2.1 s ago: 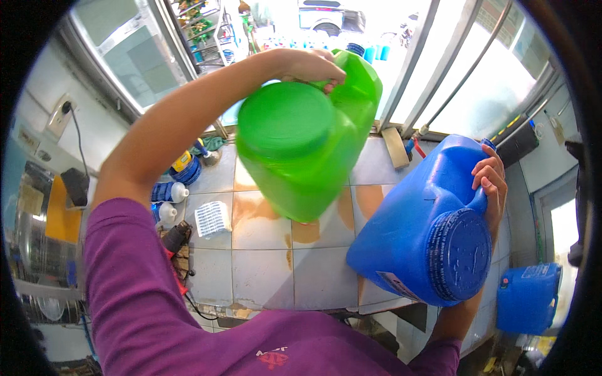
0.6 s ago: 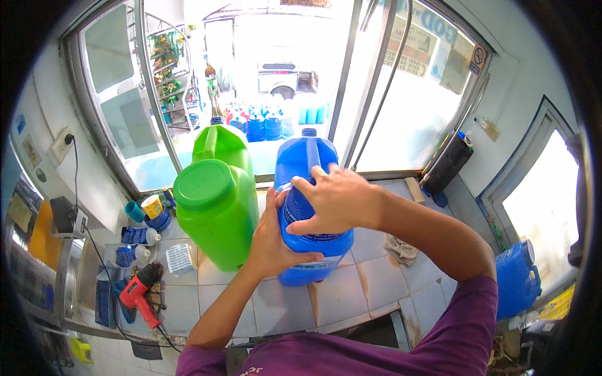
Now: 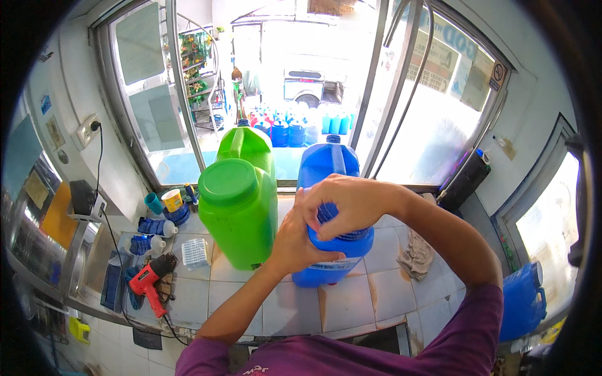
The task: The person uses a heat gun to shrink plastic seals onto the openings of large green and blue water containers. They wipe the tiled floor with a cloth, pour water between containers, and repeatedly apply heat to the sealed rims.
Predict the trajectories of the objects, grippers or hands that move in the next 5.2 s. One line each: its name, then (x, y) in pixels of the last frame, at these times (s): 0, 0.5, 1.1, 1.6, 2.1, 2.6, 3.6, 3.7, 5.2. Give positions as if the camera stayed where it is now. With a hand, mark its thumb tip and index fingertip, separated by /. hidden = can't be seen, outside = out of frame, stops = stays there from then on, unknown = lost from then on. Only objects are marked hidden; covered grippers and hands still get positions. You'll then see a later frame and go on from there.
blue water container with white label: (332, 216) (334, 214) (337, 207) (338, 205) (345, 208) (334, 200) (323, 195) stops
large blue screw cap: (341, 216) (341, 207) (364, 255) (366, 253) stops
translucent inner lid: hidden hidden (350, 203) (352, 203) (369, 199) (367, 247) stops
blue cloth: (134, 290) (134, 290) (134, 290) (134, 290) (134, 290) (134, 290) (134, 290) (134, 290) (112, 283)
left hand: (340, 256)/(301, 185) (341, 255)/(302, 185) (325, 235)/(331, 226) (319, 229)/(325, 226) (338, 200)/(327, 188) (349, 243)/(300, 181) (336, 209)/(290, 154) (335, 216)/(291, 162) (139, 298)/(133, 293)
right hand: (326, 235)/(310, 215) (342, 236)/(314, 199) (351, 234)/(368, 216) (346, 238)/(343, 226) (362, 215)/(359, 204) (360, 242)/(364, 239) (362, 214)/(371, 209) (363, 221)/(371, 217) (228, 278)/(259, 269)

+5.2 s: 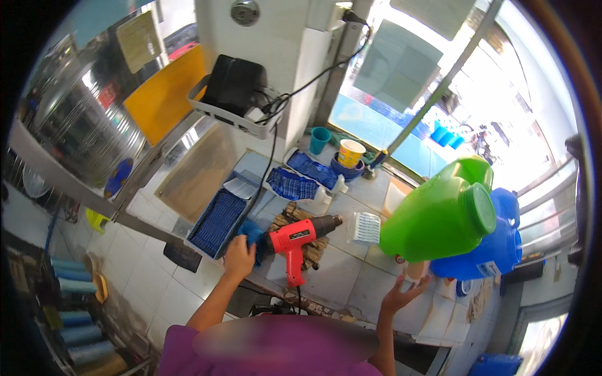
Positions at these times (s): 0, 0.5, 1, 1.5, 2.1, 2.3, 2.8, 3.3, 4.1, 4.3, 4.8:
blue cloth: (250, 233) (366, 307) (445, 311) (433, 314) (421, 310) (433, 292) (429, 300) (459, 305) (452, 300) (363, 305) (236, 244)
left hand: (252, 245)/(244, 235) (353, 300)/(342, 279) (363, 282)/(364, 280) (375, 279)/(389, 286) (397, 306)/(400, 291) (413, 311)/(421, 279) (400, 265)/(426, 261) (405, 282)/(413, 269) (378, 309)/(390, 286) (375, 301)/(380, 276) (248, 242)/(245, 237)
right hand: (403, 274)/(427, 276) (369, 286)/(370, 277) (457, 291)/(458, 279) (446, 300)/(448, 284) (448, 276)/(445, 268) (437, 297)/(450, 274) (417, 294)/(430, 268) (473, 305)/(446, 281) (457, 304)/(448, 281) (375, 308)/(378, 295) (297, 307)/(296, 277)

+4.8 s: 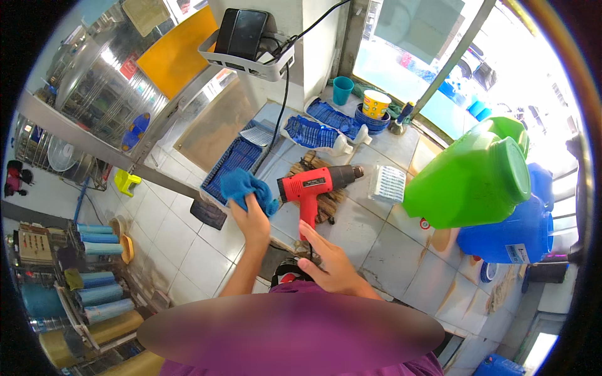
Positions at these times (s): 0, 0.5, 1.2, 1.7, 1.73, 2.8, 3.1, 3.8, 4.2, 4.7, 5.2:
blue cloth: (246, 190) (268, 184) stops
large blue printed shrink seal: hidden (236, 161) (375, 221) (434, 265) (434, 265) (503, 170) (509, 171) stops
small blue shrink seal: hidden hidden hidden hidden hidden hidden hidden (304, 133) (311, 128) (287, 167) (399, 218)
red heat gun: (311, 187) (311, 187) (311, 187) (311, 187) (311, 187) (311, 187) (311, 187) (313, 185) (311, 187) (349, 256) (449, 305)
left hand: (258, 188)/(257, 183) (241, 167)/(242, 159) (349, 244)/(356, 206) (433, 266)/(434, 203) (433, 268)/(439, 212) (494, 117)/(483, 105) (345, 79)/(345, 76) (309, 140)/(307, 135) (313, 133)/(311, 122) (287, 162)/(283, 155) (399, 214)/(390, 220)
right hand: (300, 260)/(304, 226) (346, 265)/(350, 252) (378, 247)/(382, 233) (451, 265)/(452, 259) (453, 267)/(455, 259) (523, 146)/(525, 131) (501, 150)/(503, 124) (304, 219)/(325, 203) (302, 222)/(320, 202) (349, 286)/(362, 254) (420, 317)/(421, 313)

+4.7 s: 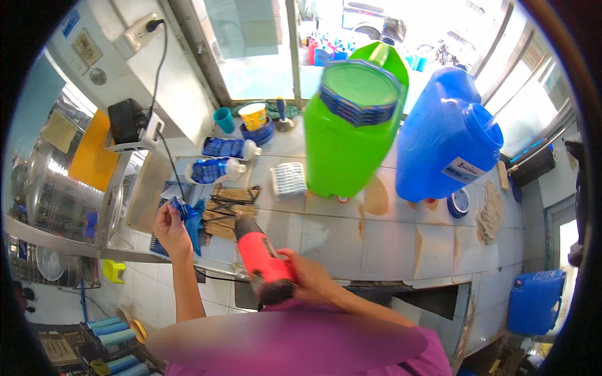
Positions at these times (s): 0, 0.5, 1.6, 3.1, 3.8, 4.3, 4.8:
small blue shrink seal: (182, 209) (325, 203) (333, 196) hidden hidden hidden hidden
red heat gun: (263, 260) (415, 263) (424, 264) (331, 245) (477, 219) (509, 198) (525, 152)
left hand: (179, 205)/(176, 201) (322, 200)/(317, 209) (336, 192)/(326, 185) (292, 199)/(290, 188) (367, 127)/(324, 48) (358, 130)/(322, 58) (358, 126)/(323, 62)
right hand: (284, 287)/(283, 253) (391, 288)/(391, 283) (399, 284)/(404, 270) (344, 270)/(348, 245) (461, 240)/(455, 235) (499, 234)/(492, 216) (537, 194)/(515, 181)

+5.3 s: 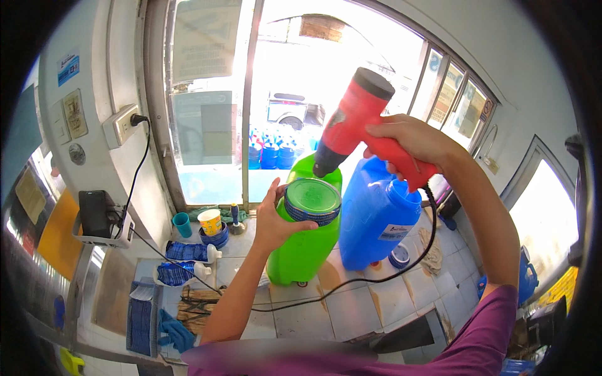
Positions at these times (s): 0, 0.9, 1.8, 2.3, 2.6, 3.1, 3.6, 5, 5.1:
green water container: (304, 226) (304, 226) (304, 226) (304, 226) (304, 226) (304, 226) (304, 226) (310, 212) (311, 211)
red heat gun: (356, 120) (391, 221) (342, 112) (417, 215) (376, 295) (208, 313) stops
left hand: (314, 225)/(279, 178) (254, 300)/(250, 290) (236, 305)/(238, 295) (204, 309)/(209, 304) (187, 323)/(194, 319) (139, 357)/(119, 350) (202, 317)/(183, 302) (316, 179)/(290, 168) (320, 183)/(290, 170)
right hand: (369, 128)/(368, 140) (434, 255)/(421, 233) (356, 96)/(363, 117) (443, 232)/(417, 239) (391, 320)/(363, 322) (220, 342)/(216, 314) (295, 273)/(307, 255) (306, 229)/(304, 172) (313, 231)/(305, 171)

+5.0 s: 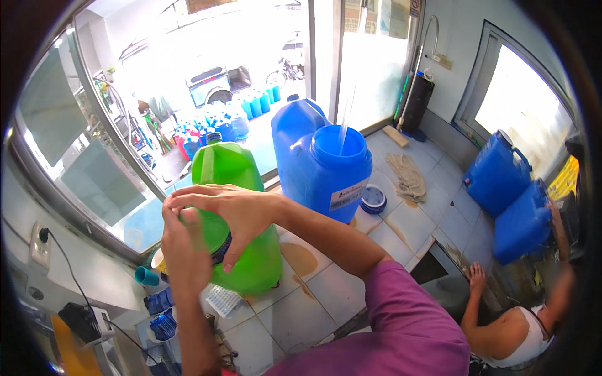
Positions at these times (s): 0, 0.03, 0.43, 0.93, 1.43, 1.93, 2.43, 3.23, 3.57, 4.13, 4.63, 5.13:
green water container: (235, 218) (235, 217) (230, 208) (233, 205) (231, 217) (238, 220) (220, 207) (216, 207) (215, 207) (212, 207) (214, 205) (205, 207)
large blue printed shrink seal: (214, 246) (218, 245) (203, 250) (197, 246) (206, 247) (225, 233) (208, 214) (202, 219) (202, 219) (199, 221) (197, 217) (186, 218)
small dark spout cap: (214, 137) (214, 137) (214, 137) (214, 137) (214, 137) (217, 137) (196, 130) (195, 136) (193, 138) (193, 138) (200, 134) (184, 136)
left hand: (194, 205)/(175, 194) (203, 206)/(176, 197) (170, 206)/(172, 181) (197, 238)/(202, 185) (231, 249)/(208, 191) (223, 159)/(225, 173) (197, 137)/(189, 167) (209, 116)/(187, 138) (203, 129)/(194, 138) (201, 137)/(190, 141) (214, 125)/(194, 129) (181, 123)/(177, 146)
right hand: (219, 266)/(175, 206) (225, 267)/(174, 208) (203, 265)/(189, 207) (190, 258)/(187, 205) (199, 257)/(198, 217) (240, 291)/(280, 251) (232, 266)/(267, 226) (230, 268)/(264, 229) stops

